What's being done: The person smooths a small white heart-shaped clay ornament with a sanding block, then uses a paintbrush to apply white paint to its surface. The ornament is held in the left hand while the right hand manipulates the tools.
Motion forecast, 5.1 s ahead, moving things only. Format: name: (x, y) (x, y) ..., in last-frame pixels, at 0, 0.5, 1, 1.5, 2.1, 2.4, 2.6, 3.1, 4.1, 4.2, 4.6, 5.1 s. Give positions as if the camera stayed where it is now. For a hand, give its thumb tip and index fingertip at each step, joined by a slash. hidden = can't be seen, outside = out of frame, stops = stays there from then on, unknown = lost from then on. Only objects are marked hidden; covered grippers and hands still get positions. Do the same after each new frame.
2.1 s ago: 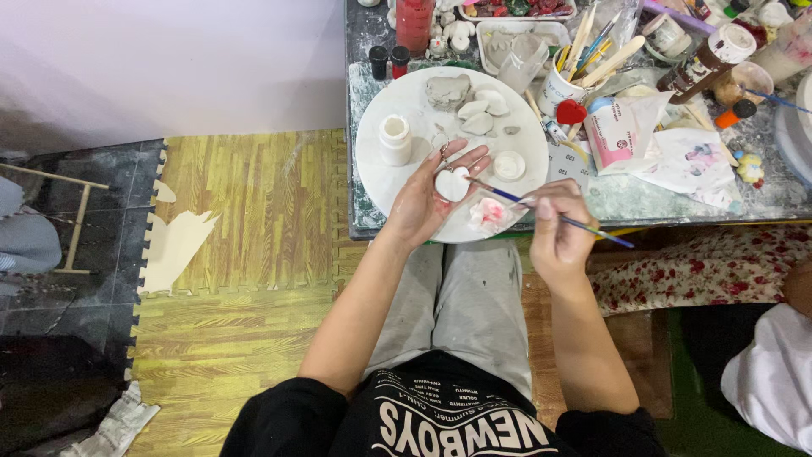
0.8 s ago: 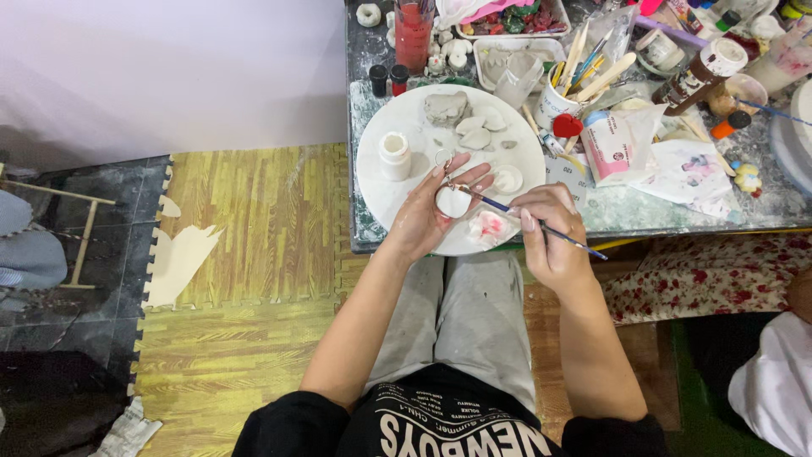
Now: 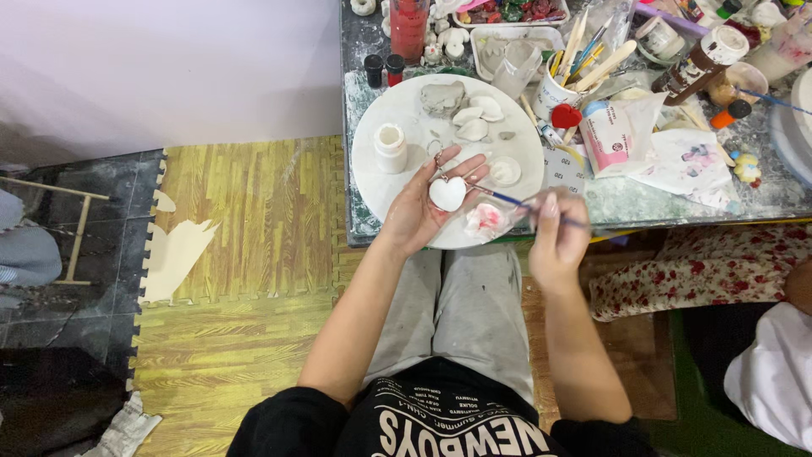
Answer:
thin blue paintbrush: (543, 212) (539, 227) (547, 190) (550, 227) (508, 273) (532, 249) (538, 219) (542, 195) (618, 206) (607, 206) (562, 187) (568, 193)
right hand: (549, 202)/(541, 210) (545, 217)/(540, 223) (553, 177)/(540, 187) (555, 221)/(550, 223) (510, 262)/(506, 260) (538, 241)/(534, 247) (547, 207)/(545, 220) (546, 182)/(545, 195) (623, 200)/(623, 204) (609, 197)/(609, 202) (553, 177)/(560, 185) (555, 178)/(563, 188)

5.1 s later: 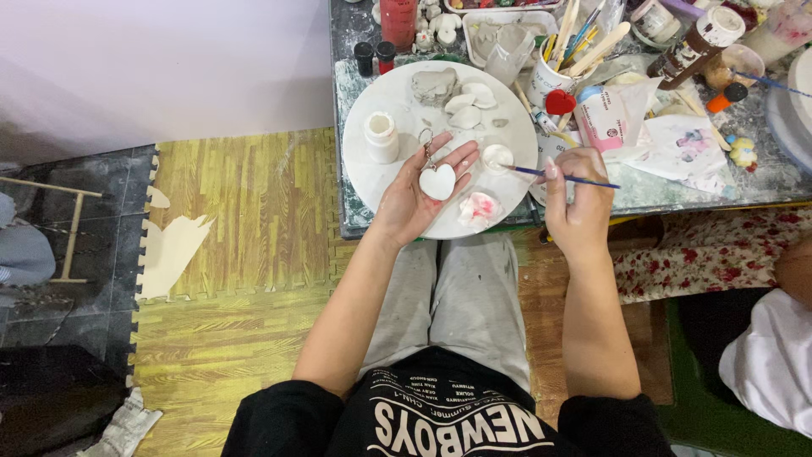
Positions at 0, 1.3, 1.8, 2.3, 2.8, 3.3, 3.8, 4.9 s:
thin blue paintbrush: (560, 176) (577, 167) (557, 179) (616, 174) (545, 225) (532, 222) (517, 246) (507, 233)
right hand: (547, 162)/(555, 172) (579, 154)/(577, 164) (554, 165)/(556, 174) (624, 174)/(612, 173) (549, 226)/(556, 225) (536, 224)/(547, 226) (513, 239)/(528, 240) (502, 227)/(511, 230)

